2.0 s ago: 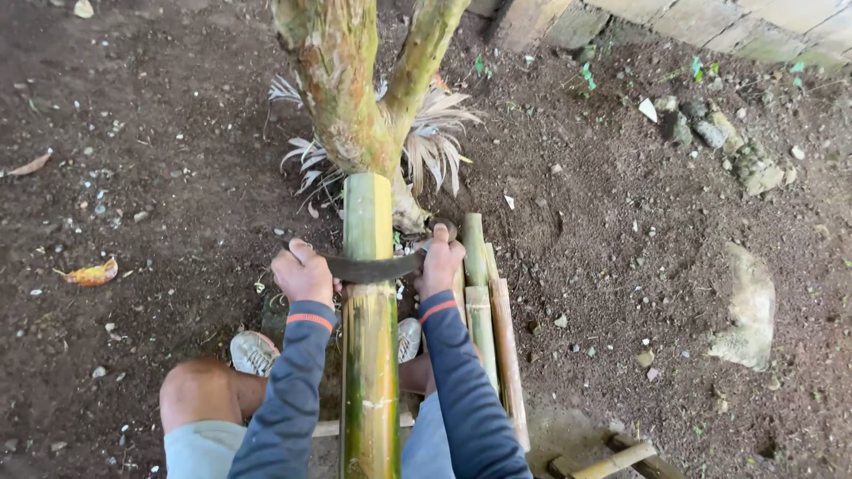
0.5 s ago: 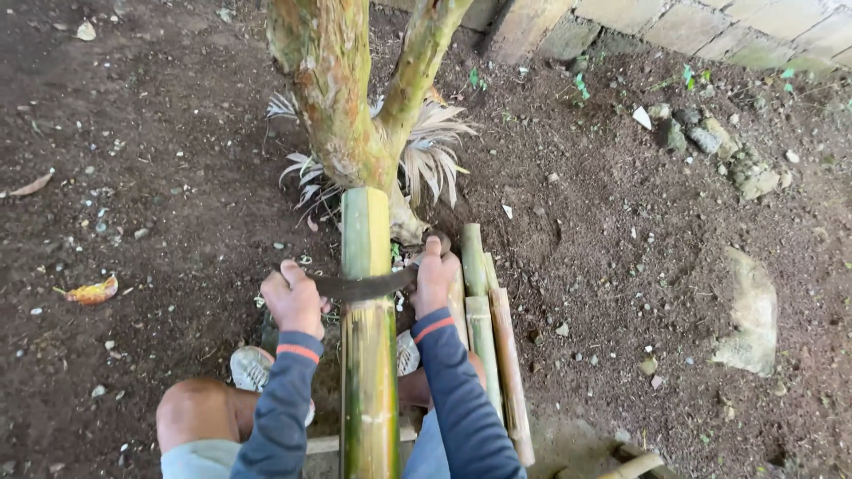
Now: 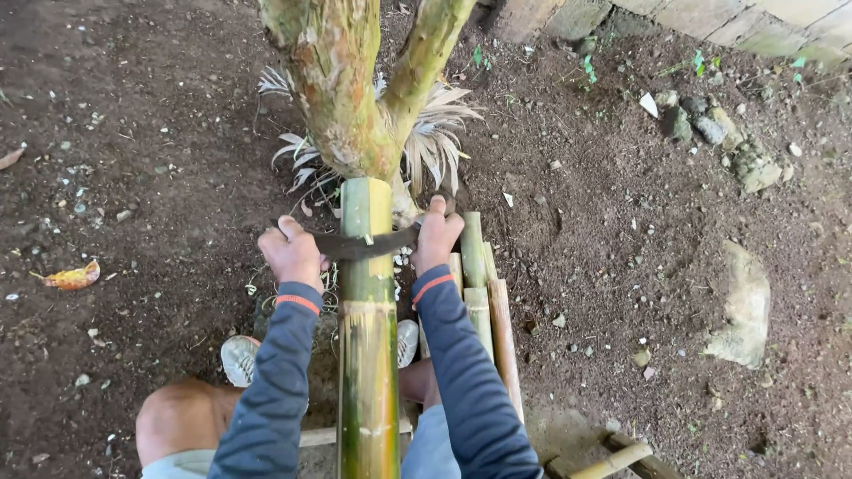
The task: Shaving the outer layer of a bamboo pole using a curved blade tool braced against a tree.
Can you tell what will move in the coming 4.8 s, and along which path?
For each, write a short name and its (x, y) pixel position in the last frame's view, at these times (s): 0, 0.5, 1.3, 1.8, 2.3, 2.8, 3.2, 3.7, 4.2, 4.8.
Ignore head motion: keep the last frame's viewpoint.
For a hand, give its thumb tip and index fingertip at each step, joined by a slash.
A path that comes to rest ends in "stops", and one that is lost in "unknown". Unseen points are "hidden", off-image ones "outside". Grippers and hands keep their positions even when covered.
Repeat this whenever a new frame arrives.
curved blade tool: (366, 246) (366, 197) (363, 275) (368, 212) (368, 221) (366, 299) (371, 234) (368, 220) (366, 289) (371, 214)
left hand: (286, 214)/(301, 234) (287, 173)/(295, 189) (277, 250)/(288, 266) (288, 183)/(290, 196) (288, 196)/(298, 210) (287, 274)/(297, 294) (297, 212)/(300, 222) (292, 196)/(299, 208) (285, 268)/(294, 280) (296, 192)/(298, 202)
right hand: (443, 193)/(438, 205) (433, 160)/(426, 171) (438, 222)/(433, 232) (442, 164)/(436, 174) (439, 176)/(432, 189) (444, 241)/(437, 250) (444, 182)/(440, 192) (438, 169)/(435, 186) (435, 229)/(431, 240) (443, 158)/(444, 171)

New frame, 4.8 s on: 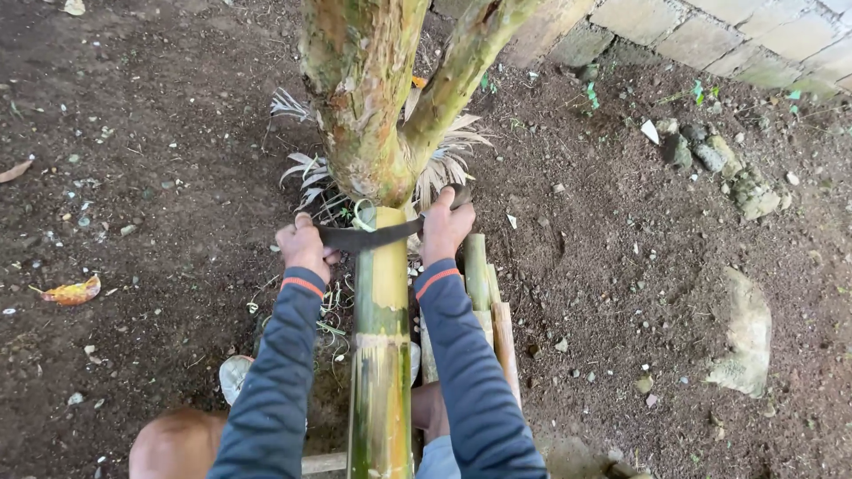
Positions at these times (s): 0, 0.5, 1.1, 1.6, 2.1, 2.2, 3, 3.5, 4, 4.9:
curved blade tool: (375, 238) (371, 222) (362, 339) (449, 340) (397, 343) (393, 339) (369, 312) (369, 301) (373, 253) (369, 225)
thick shaved bamboo pole: (381, 346) (381, 346) (381, 346) (365, 362) (368, 372) (371, 372) (366, 367) stops
left hand: (301, 214)/(302, 223) (295, 197)/(300, 205) (274, 333)/(309, 342) outside/(377, 464) outside/(373, 442) outside/(370, 442) (297, 266)/(302, 285) (299, 256)/(304, 276) (308, 199)/(309, 216) (299, 187)/(308, 200)
right hand: (449, 185)/(450, 197) (438, 172)/(446, 182) (432, 272)/(423, 277) (518, 352)/(508, 350) (487, 327)/(474, 328) (479, 322)/(467, 323) (435, 272)/(425, 281) (431, 263)/(422, 266) (430, 225)/(423, 229) (422, 192)/(414, 194)

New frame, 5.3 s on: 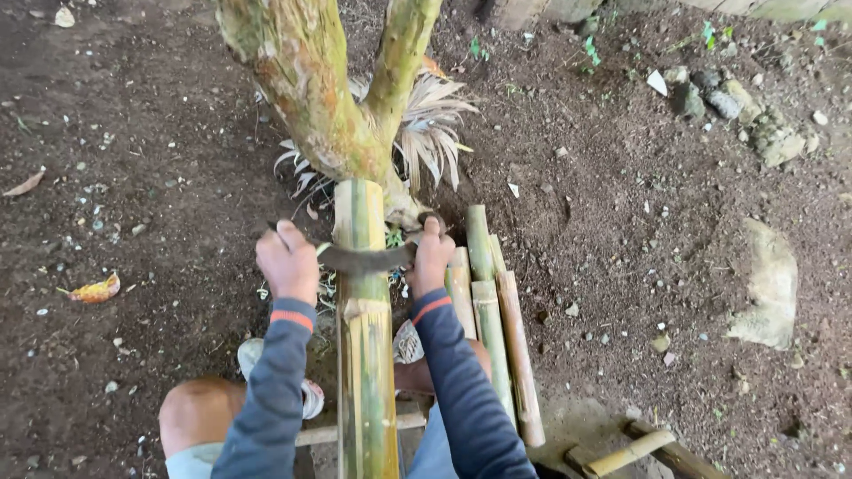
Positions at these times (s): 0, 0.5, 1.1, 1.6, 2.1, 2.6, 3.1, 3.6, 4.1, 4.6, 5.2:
curved blade tool: (363, 261) (364, 268) (363, 196) (363, 263) (362, 286) (364, 237) (360, 199) (375, 289) (370, 268) (373, 302) (370, 237)
left hand: (285, 222)/(296, 243) (281, 232)/(297, 259) (286, 153)/(298, 179) (276, 230)/(282, 242) (278, 256)/(294, 277) (279, 206)/(285, 220) (281, 175)/(288, 188) (289, 255)/(310, 282) (291, 234)/(307, 256) (289, 267)/(306, 292) (287, 213)/(291, 226)
right hand: (433, 219)/(426, 232) (434, 222)/(426, 234) (430, 158)/(424, 170) (438, 210)/(426, 223) (440, 230)/(434, 243) (439, 187)/(432, 203) (430, 158)/(423, 173) (448, 229)/(439, 239) (445, 214)/(436, 221) (450, 242)/(441, 251) (443, 178)/(432, 193)

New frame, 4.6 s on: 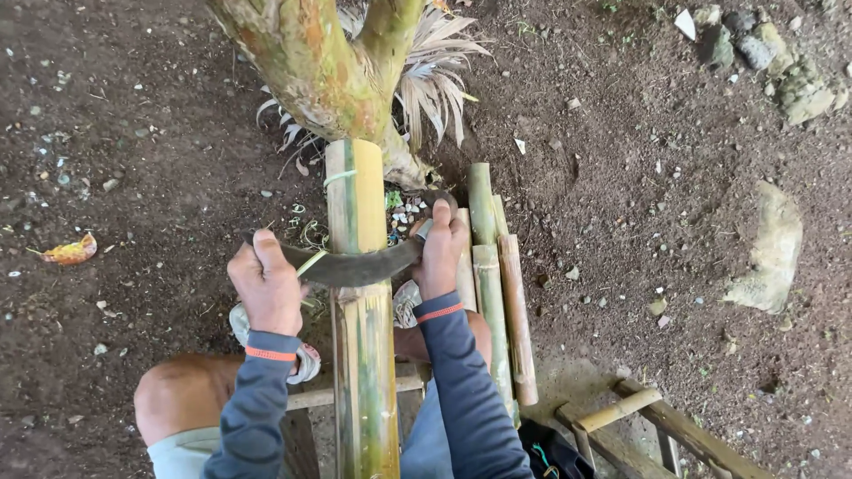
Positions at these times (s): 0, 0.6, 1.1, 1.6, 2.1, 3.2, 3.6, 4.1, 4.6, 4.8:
curved blade tool: (359, 269) (356, 195) (356, 193) (356, 248) (353, 164) (353, 197) (360, 247) (360, 145) (356, 233) (364, 254)
left hand: (262, 231)/(284, 259) (259, 167)/(266, 181) (264, 163)/(273, 181) (259, 223)/(268, 234) (262, 140)/(268, 153) (261, 178)/(272, 189) (276, 222)/(283, 233) (276, 126)/(281, 137) (271, 217)/(288, 238) (283, 227)/(296, 250)
right hand: (444, 203)/(434, 212) (438, 129)/(425, 146) (438, 136)/(429, 151) (439, 177)/(432, 189) (434, 98)/(431, 113) (429, 132)/(426, 142) (436, 173)/(432, 178) (434, 81)/(437, 101) (428, 164)/(427, 167) (435, 186)/(437, 191)

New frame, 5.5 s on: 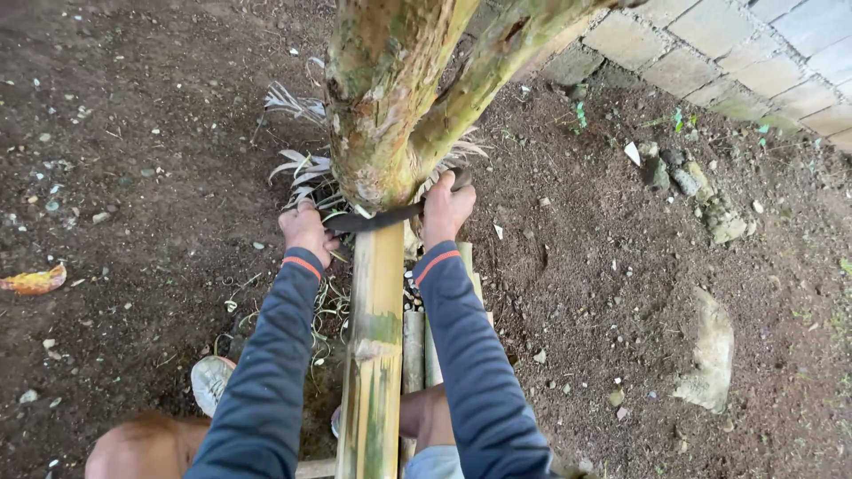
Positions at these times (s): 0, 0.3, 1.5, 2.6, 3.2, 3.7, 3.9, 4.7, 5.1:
curved blade tool: (378, 221) (372, 231) (372, 221) (368, 266) (359, 277) (363, 225) (359, 234) (359, 313) (356, 315)
thick shaved bamboo pole: (374, 351) (374, 351) (374, 351) (374, 351) (374, 351) (374, 351) (374, 351) (355, 390) (355, 370)
left hand: (304, 199)/(305, 209) (298, 216)/(303, 228) (307, 200)/(309, 211) (287, 241)/(294, 252) (277, 255)/(283, 267) (283, 204)/(286, 215) (279, 208)/(286, 222) (373, 440)/(362, 400) (341, 396)/(314, 369)
right hand: (451, 172)/(451, 184) (443, 182)/(440, 195) (450, 172)/(454, 185) (443, 212)/(438, 220) (431, 219)/(431, 228) (438, 174)/(437, 189) (435, 186)/(427, 192) (441, 281)/(430, 291) (437, 280)/(427, 283)

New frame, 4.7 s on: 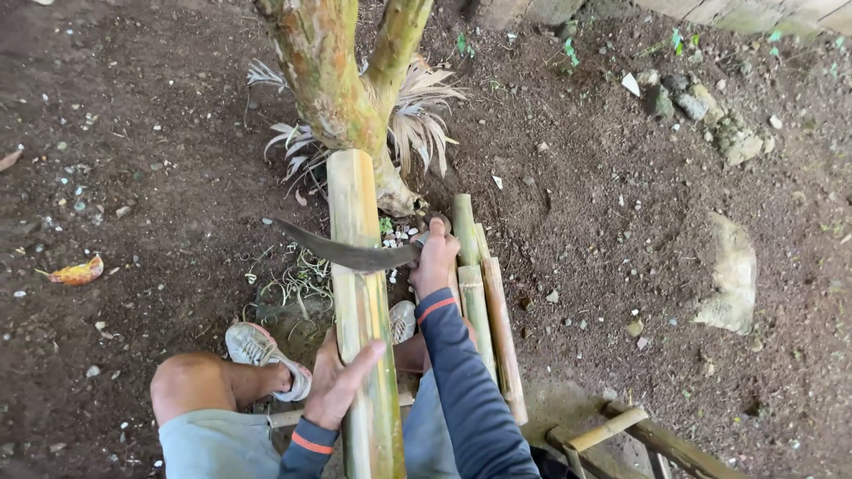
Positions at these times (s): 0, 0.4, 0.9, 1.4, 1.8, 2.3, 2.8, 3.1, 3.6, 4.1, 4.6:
curved blade tool: (365, 258) (362, 259) (362, 247) (363, 253) (362, 254) (361, 231) (361, 190) (362, 265) (360, 223) (360, 186) (363, 245)
left hand: (377, 346)/(368, 321) (346, 315)/(322, 298) (307, 199)/(317, 231) (307, 198)/(317, 229) (303, 203)/(313, 232) (308, 192)/(319, 225) (298, 155)/(309, 182) (289, 225)/(305, 248) (287, 183)/(306, 211) (284, 151)/(290, 169) (288, 214)/(314, 244)
right hand: (438, 218)/(429, 230) (433, 218)/(425, 223) (419, 206)/(408, 210) (419, 210)/(405, 215) (425, 212)/(416, 213) (418, 198)/(408, 197) (428, 151)/(419, 162) (431, 216)/(421, 223) (434, 179)/(425, 190) (425, 147)/(421, 160) (431, 193)/(420, 209)

